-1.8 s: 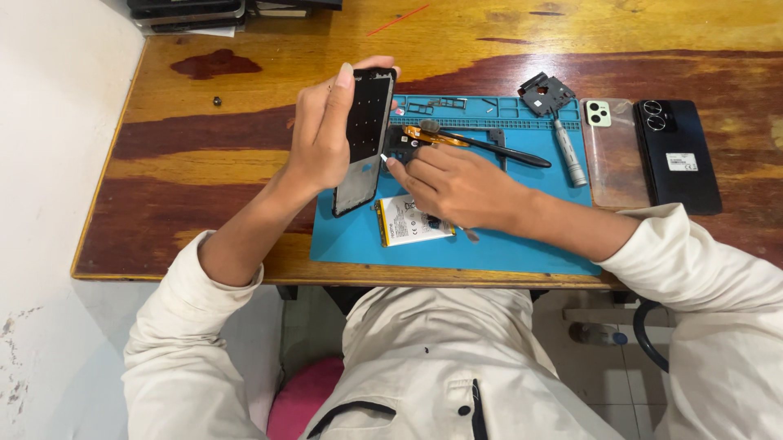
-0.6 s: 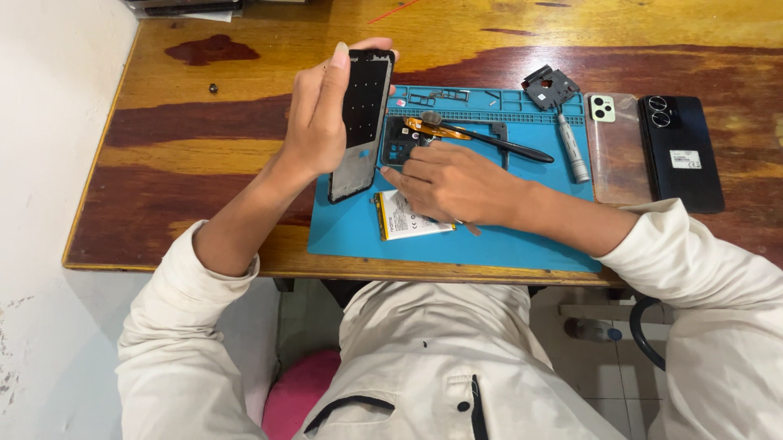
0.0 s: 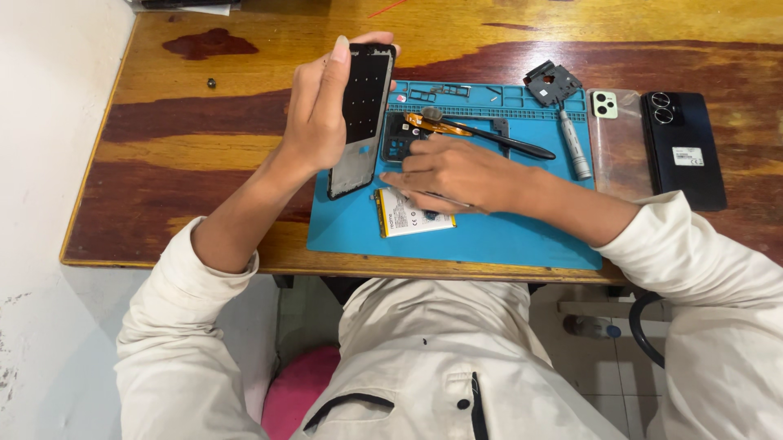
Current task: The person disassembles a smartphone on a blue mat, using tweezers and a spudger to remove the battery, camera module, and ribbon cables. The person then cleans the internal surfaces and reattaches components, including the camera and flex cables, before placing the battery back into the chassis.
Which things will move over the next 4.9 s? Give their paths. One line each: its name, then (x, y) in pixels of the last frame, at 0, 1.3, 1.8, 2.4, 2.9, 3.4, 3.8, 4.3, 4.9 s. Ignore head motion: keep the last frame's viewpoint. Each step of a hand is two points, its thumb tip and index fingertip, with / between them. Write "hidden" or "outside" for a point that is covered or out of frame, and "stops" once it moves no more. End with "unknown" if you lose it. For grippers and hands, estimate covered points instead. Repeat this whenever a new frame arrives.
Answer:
phone chassis with motherboard: (360, 120) (362, 123) (358, 124) (362, 125) (368, 128) (363, 122) (337, 95) (354, 120) (366, 135)
silver metal spudger: (438, 198) (442, 165) (433, 168) (430, 174) (424, 170) (458, 132) (501, 112) (500, 88) (493, 111)
black cleaning brush: (489, 136) (489, 136) (489, 136) (489, 136) (489, 136) (489, 136) (489, 136) (461, 76) (452, 81)
left hand: (336, 45)/(391, 41) (341, 54)/(382, 39) (330, 53)/(365, 37) (339, 59)/(376, 40) (349, 65)/(386, 48) (333, 58)/(375, 34) (274, 32)/(350, 14) (299, 36)/(386, 46) (324, 43)/(415, 65)
right hand: (413, 202)/(386, 178) (421, 180)/(405, 172) (415, 182)/(390, 168) (411, 186)/(387, 177) (405, 186)/(382, 180) (422, 143)/(429, 157) (496, 123)/(504, 107) (494, 102)/(490, 86) (467, 101)/(468, 85)

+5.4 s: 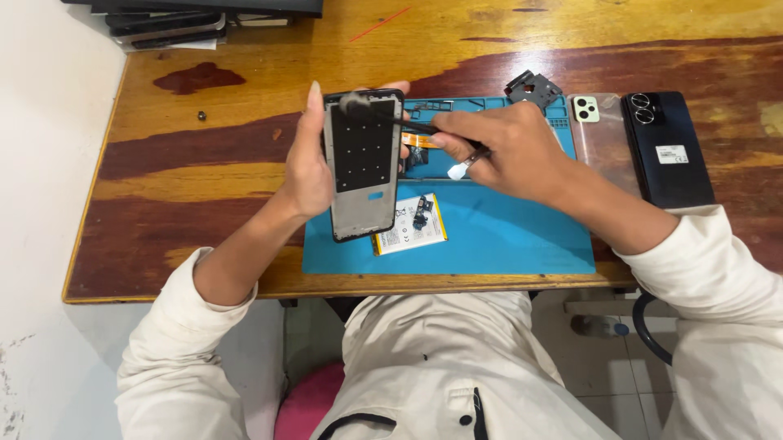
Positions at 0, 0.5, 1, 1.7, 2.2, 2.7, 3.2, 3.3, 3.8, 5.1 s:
phone chassis with motherboard: (363, 164) (349, 151) (347, 149) (361, 154) (356, 149) (347, 143) (346, 137) (340, 133) (340, 139) (354, 146)
silver metal spudger: (466, 164) (484, 148) (483, 151) (470, 155) (463, 132) (470, 136) (468, 116) (474, 113) (481, 107) (450, 143)
black cleaning brush: (414, 125) (431, 108) (429, 108) (413, 119) (421, 104) (433, 89) (434, 83) (442, 75) (443, 63) (422, 101)
left hand: (302, 83)/(397, 82) (278, 75)/(368, 51) (275, 77)/(341, 61) (302, 84)/(349, 110) (300, 72)/(381, 83) (293, 69)/(378, 80) (295, 59)/(368, 78) (286, 55)/(367, 71) (282, 59)/(370, 78) (305, 65)/(368, 82)
right hand: (442, 139)/(443, 123) (452, 123)/(455, 113) (452, 123)/(456, 115) (444, 132)/(445, 123) (440, 118)/(444, 106) (445, 107)/(447, 97) (449, 100)/(448, 78) (450, 90)/(452, 69) (454, 83)/(454, 68) (437, 115)/(446, 107)

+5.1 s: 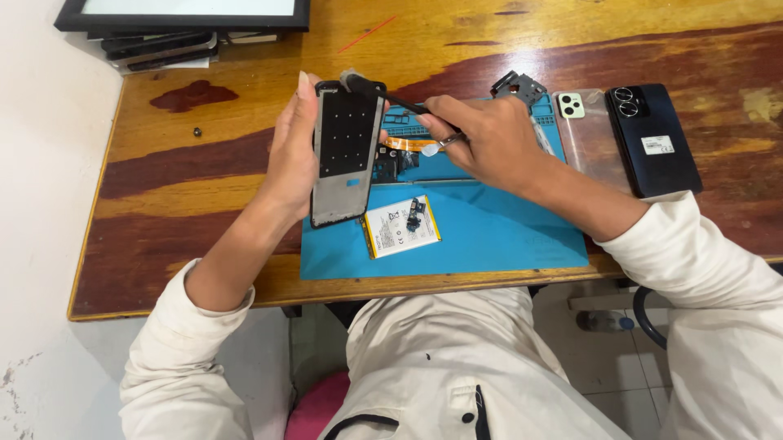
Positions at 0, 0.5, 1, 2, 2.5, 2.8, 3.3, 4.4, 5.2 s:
phone chassis with motherboard: (346, 153) (315, 117) (332, 133) (319, 141) (337, 136) (337, 134) (353, 126) (371, 136) (368, 137)
silver metal spudger: (440, 145) (467, 119) (463, 123) (457, 130) (451, 131) (449, 130) stops
black cleaning brush: (407, 105) (445, 105) (444, 112) (434, 120) stops
orange flex cable: (411, 144) (411, 144) (411, 144) (411, 144) (411, 144) (413, 146) (431, 96) (384, 151) (379, 143)
left hand: (294, 78)/(357, 90) (298, 75)/(318, 76) (394, 171)/(383, 130) (319, 69)/(285, 69) (336, 93)/(306, 60) (340, 93)/(322, 67) (326, 86)/(319, 73) (374, 120)/(345, 79) (371, 121)/(345, 76)
right hand: (426, 119)/(435, 110) (445, 114)/(459, 100) (449, 130)/(453, 101) (464, 144)/(457, 125) (458, 147)/(461, 127) (434, 160)/(441, 149) (441, 123)/(455, 114) (417, 179)/(402, 166) (412, 189)/(397, 169)

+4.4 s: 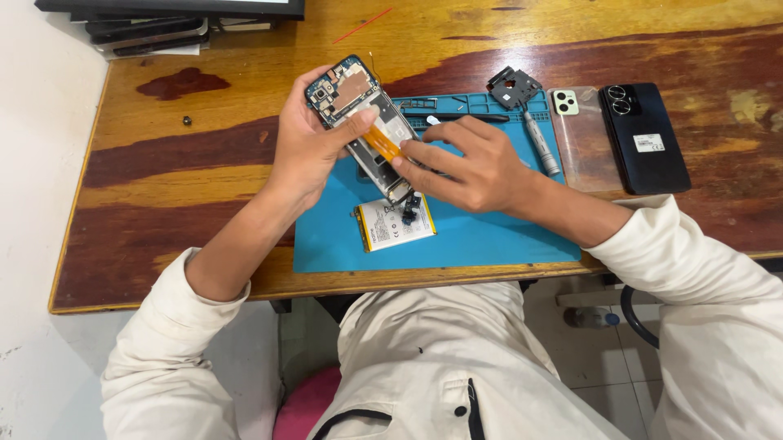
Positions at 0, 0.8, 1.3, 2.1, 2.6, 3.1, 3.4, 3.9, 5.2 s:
phone chassis with motherboard: (366, 130) (363, 130) (380, 141) (386, 147) (386, 144) (364, 119) (356, 113) (338, 91) (321, 81)
orange flex cable: (380, 143) (375, 135) (394, 173) (405, 174) (405, 167) (379, 135) (374, 131) (353, 102) (335, 89)
small black circuit board: (410, 209) (410, 209) (410, 209) (410, 209) (410, 209) (410, 209) (410, 209) (410, 209) (402, 155)
left hand: (369, 113)/(340, 70) (366, 114)/(340, 68) (386, 139)/(362, 77) (390, 147)/(371, 80) (371, 134)/(370, 80) (350, 95)/(332, 55) (347, 93)/(322, 52) (347, 92)/(343, 81) (325, 75)/(324, 70)
right hand: (412, 173)/(397, 159) (407, 183)/(392, 162) (400, 173)/(380, 127) (405, 173)/(384, 133) (399, 172)/(388, 128) (413, 135)/(411, 83) (405, 152)/(398, 149) (415, 127)/(404, 110) (411, 170)/(417, 151)

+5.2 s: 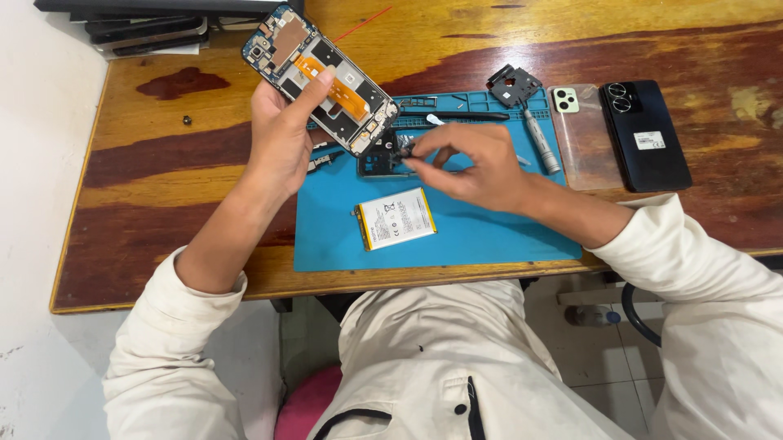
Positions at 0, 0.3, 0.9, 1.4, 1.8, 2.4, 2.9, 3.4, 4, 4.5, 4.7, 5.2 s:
phone chassis with motherboard: (321, 81) (321, 81) (322, 83) (289, 68) (262, 58) (266, 66) (272, 69) (276, 71) (280, 72) (285, 73) (287, 75) (280, 68)
orange flex cable: (335, 88) (335, 90) (337, 90) (301, 74) (267, 54) (274, 63) (281, 69) (287, 70) (291, 80) (295, 79) (297, 79) (288, 69)
small black circuit board: (403, 154) (403, 158) (402, 174) (390, 183) stops
left hand: (325, 75)/(324, 69) (327, 74)/(325, 69) (328, 75)/(324, 66) (285, 54)/(279, 47) (248, 31)/(242, 20) (249, 34)/(245, 26) (256, 38)/(254, 31) (269, 40)/(263, 33) (272, 46)/(269, 38) (272, 48)/(275, 44) (274, 46)/(276, 44) (265, 32)/(271, 29)
right hand: (411, 169)/(417, 150) (414, 164)/(424, 151) (411, 183)/(416, 179) (417, 204)/(404, 187) (382, 165)/(377, 150) (433, 92)/(435, 77) (427, 217)/(421, 183) (462, 113)/(465, 77) (498, 85)/(515, 41) (475, 107)/(475, 75) (445, 123)/(443, 99) (356, 157)/(338, 136)

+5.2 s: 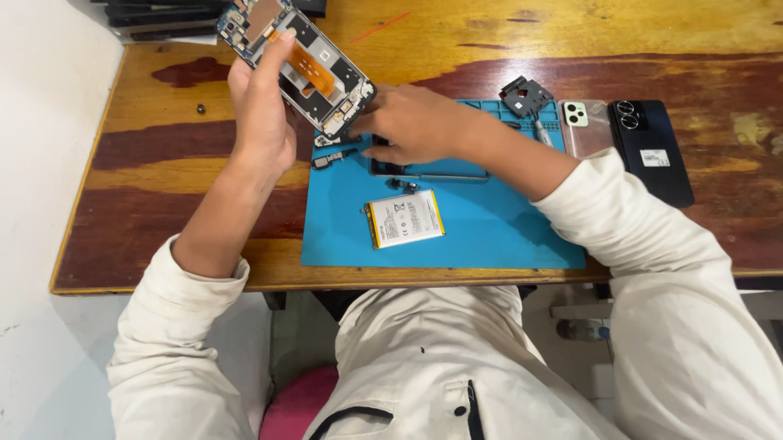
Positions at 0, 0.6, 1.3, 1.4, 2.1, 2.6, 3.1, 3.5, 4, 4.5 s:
phone chassis with motherboard: (297, 64) (299, 58) (288, 61) (287, 63) (289, 55) (259, 34) (269, 49) (269, 48) (271, 44) (281, 48)
orange flex cable: (306, 65) (308, 63) (296, 60) (296, 58) (300, 55) (271, 29) (283, 42) (285, 45) (288, 45) (301, 52)
left hand: (287, 27)/(291, 25) (292, 23)/(293, 21) (274, 10)/(277, 7) (274, 12)/(273, 10) (283, 11)/(280, 12) outside (270, 1)/outside outside (287, 11)/outside (303, 18)/outside
right hand: (366, 156)/(349, 134) (347, 148)/(351, 135) (350, 146)/(348, 132) (357, 153)/(365, 138) (410, 178)/(419, 166) (403, 138)/(397, 116) (471, 81)/(471, 41) (478, 70)/(482, 34) (481, 66)/(483, 29) (482, 72)/(485, 23)

